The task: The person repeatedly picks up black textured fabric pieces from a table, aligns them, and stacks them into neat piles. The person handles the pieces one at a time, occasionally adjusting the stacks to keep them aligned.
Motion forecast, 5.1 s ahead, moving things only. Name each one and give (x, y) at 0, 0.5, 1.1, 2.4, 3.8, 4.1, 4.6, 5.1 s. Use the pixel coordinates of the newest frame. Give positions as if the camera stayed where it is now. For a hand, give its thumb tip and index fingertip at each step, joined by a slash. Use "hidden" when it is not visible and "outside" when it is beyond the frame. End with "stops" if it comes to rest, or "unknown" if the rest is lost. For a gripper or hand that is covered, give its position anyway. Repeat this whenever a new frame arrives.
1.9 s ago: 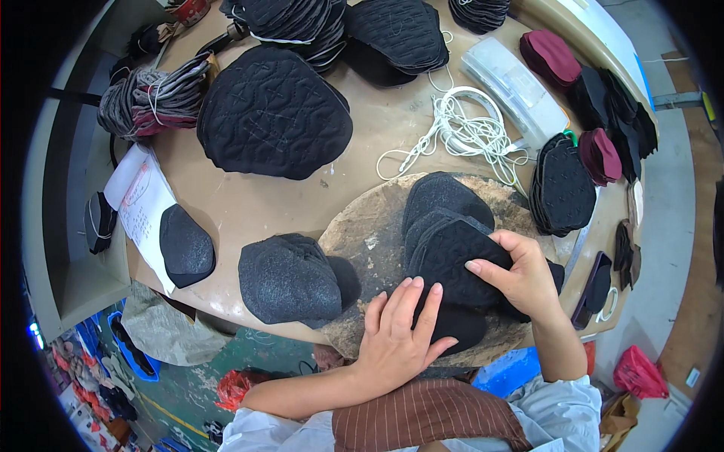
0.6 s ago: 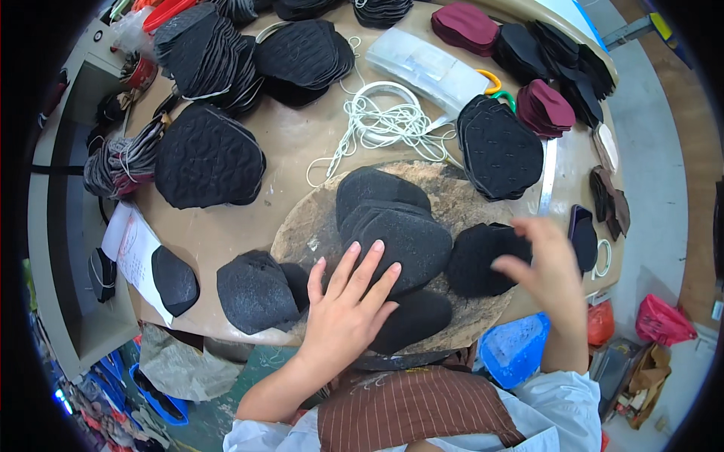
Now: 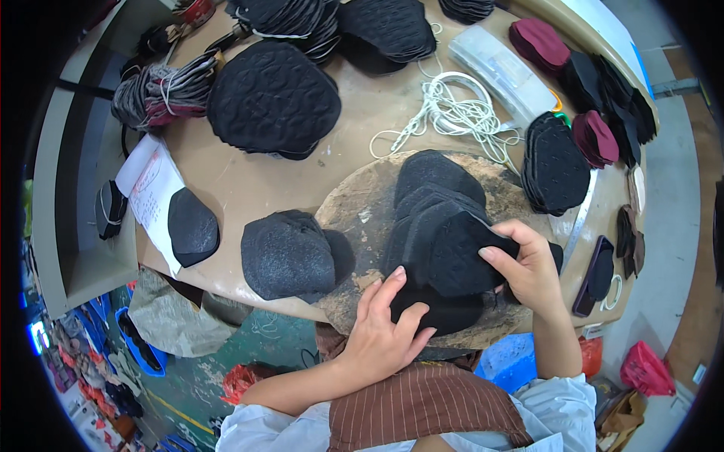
black quilted fabric piece: (466, 255) (449, 248) (449, 247) (459, 284) (553, 158) stops
black quilted fabric piece: (554, 259) (554, 259) (554, 259) (554, 259) (543, 269) (541, 271) (461, 257) (459, 259)
dark gray felt piece: (425, 241) (425, 241) (427, 248) (444, 251) hidden hidden hidden hidden
left hand: (426, 331)/(425, 307) (430, 333)/(427, 303) (439, 327)/(429, 277) (459, 260)/(454, 250) (421, 319)/(435, 287) (419, 336)/(429, 301) (430, 328)/(423, 307) (436, 327)/(430, 281)
right hand: (486, 253)/(486, 237) (469, 251)/(472, 236) (468, 255)/(472, 242) (484, 281)/(482, 269) (553, 274)/(571, 249) (570, 279)/(576, 263) (492, 245)/(490, 242) (485, 247)/(485, 243)

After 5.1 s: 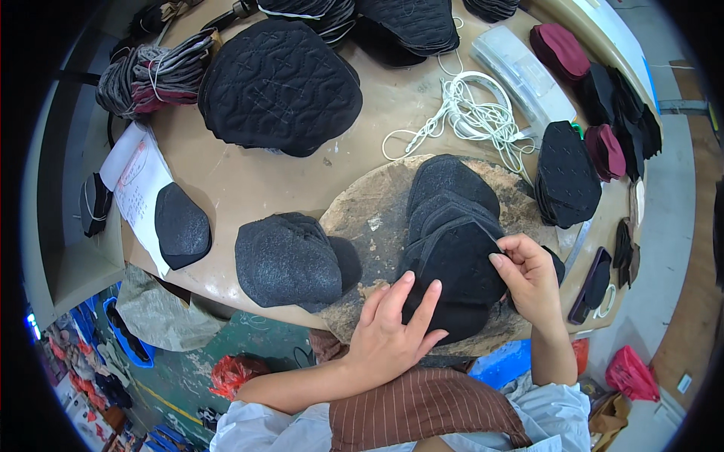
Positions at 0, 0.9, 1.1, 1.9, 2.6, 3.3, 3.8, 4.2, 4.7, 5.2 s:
black quilted fabric piece: (464, 266) (472, 259) (475, 280) (571, 184) stops
black quilted fabric piece: (555, 267) (555, 267) (555, 267) (541, 281) (462, 267) (467, 264) (462, 259) (468, 263) (490, 319) (481, 327)
dark gray felt piece: (429, 249) (476, 231) (475, 271) hidden hidden hidden hidden hidden hidden hidden
dark gray felt piece: hidden hidden (432, 245) (432, 245) (432, 245) hidden hidden hidden (467, 254) (466, 239)
left hand: (438, 335)/(438, 291) (463, 298)/(449, 262) (454, 274)/(464, 223) (423, 322)/(442, 289) (428, 332)/(432, 306) (441, 334)/(434, 286) (449, 324)/(433, 293) (456, 306)/(442, 268) (487, 312)/(493, 286) (472, 296)/(479, 286)
right hand: (494, 257)/(493, 253) (489, 262)/(503, 264) (498, 281)/(517, 273) (542, 293)/(558, 272) (476, 265)/(477, 253) (474, 261)/(476, 255) (474, 258)/(476, 250) (490, 270)/(498, 268) (518, 313)/(533, 309) (522, 310)/(542, 291)

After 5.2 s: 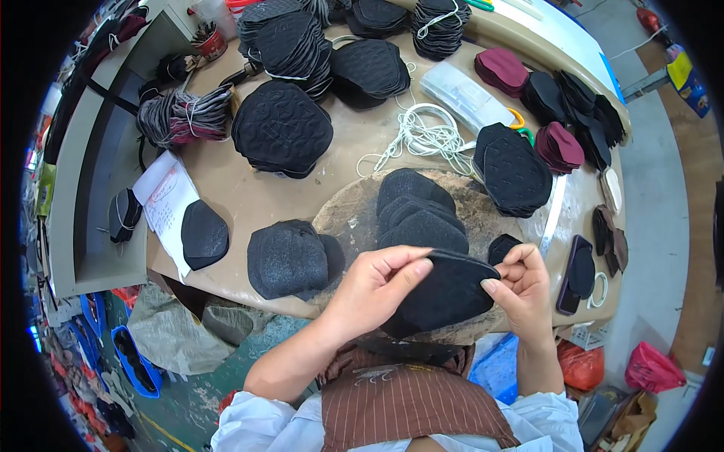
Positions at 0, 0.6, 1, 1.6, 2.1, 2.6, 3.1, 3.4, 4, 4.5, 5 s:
black quilted fabric piece: (443, 293) (461, 276) (525, 243) (453, 298) (444, 330) (446, 364) (451, 378) (526, 367) (437, 328) (436, 325) (435, 322)
dark gray felt piece: (451, 255) hidden hidden (454, 270) (450, 295) (446, 318) (441, 343) (438, 323) (401, 312) stops
left hand: (430, 265)/(438, 261) (393, 259)/(428, 265) (402, 270)/(429, 272) (431, 298)/(437, 260) (437, 314)/(449, 300) (439, 345)/(435, 361) (429, 335)/(431, 346) (430, 304)/(429, 292) (398, 367)/(410, 352) (389, 365)/(398, 354) (416, 366)/(428, 341)
right hand: (486, 283)/(502, 264) (496, 266)/(489, 250) (506, 257)/(482, 250) (488, 285)/(495, 267) (452, 323)/(450, 306) (453, 361)/(459, 351) (462, 373)/(474, 371) (539, 360)/(550, 334) (445, 319)/(446, 310) stops

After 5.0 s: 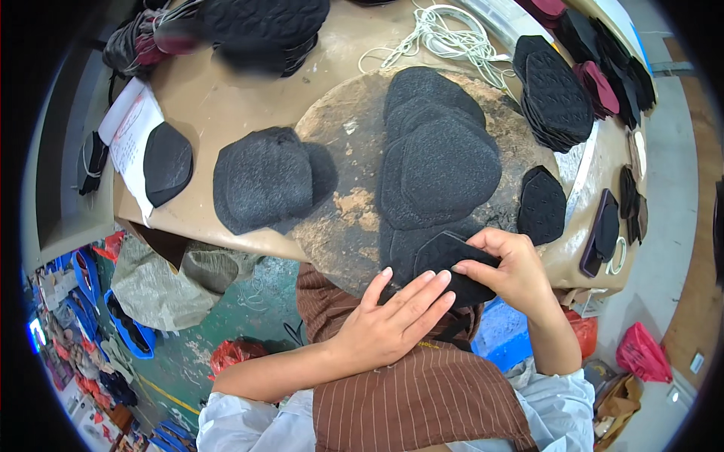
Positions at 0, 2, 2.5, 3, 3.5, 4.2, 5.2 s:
black quilted fabric piece: (455, 269) (559, 79) (559, 79) (559, 79) (559, 79) (559, 79) hidden
black quilted fabric piece: (542, 205) (542, 205) (545, 216) (451, 188) (450, 191) (449, 189) (561, 84)
black quilted fabric piece: hidden hidden (545, 174) (545, 174) (545, 174) (545, 174) (541, 210)
left hand: (423, 323)/(441, 293) (418, 248)/(434, 223) (408, 286)/(424, 263) (425, 285)/(417, 248) (428, 285)/(418, 240) (453, 275)/(437, 199) (414, 290)/(419, 243)
right hand: (459, 267)/(466, 255) (545, 223)/(564, 190) (550, 231)/(564, 211) (470, 184)/(470, 177) (467, 192)/(472, 181) (475, 196)/(486, 188) (550, 212)/(567, 191)

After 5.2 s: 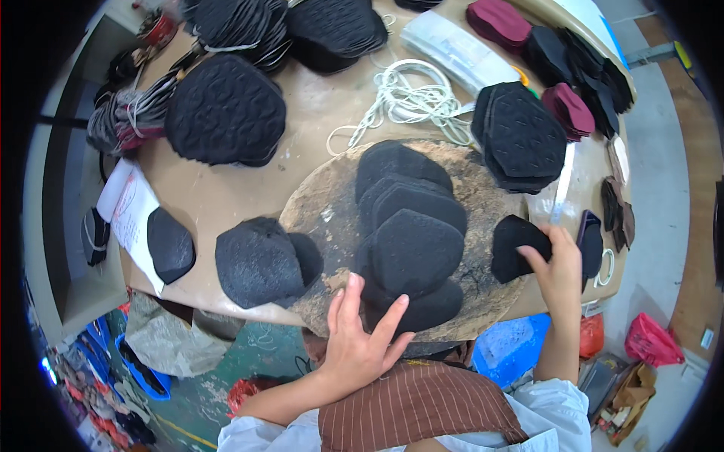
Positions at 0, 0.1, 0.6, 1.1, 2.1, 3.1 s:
black quilted fabric piece: (519, 247) (528, 253) (429, 255) (431, 256) (428, 279) (525, 139)
dark gray felt piece: (417, 252) (417, 252) (417, 252) (417, 252) (419, 276) hidden
left hand: (405, 337)/(403, 302) (406, 340)/(405, 310) (413, 334)/(406, 307) (425, 333)/(404, 288) (410, 288)/(396, 234) (488, 181)/(470, 156)
right hand: (528, 249)/(543, 227) (535, 256)/(546, 240) (442, 250)/(446, 236) (440, 251)/(446, 238) (455, 276)/(473, 267) (543, 147)/(543, 129)

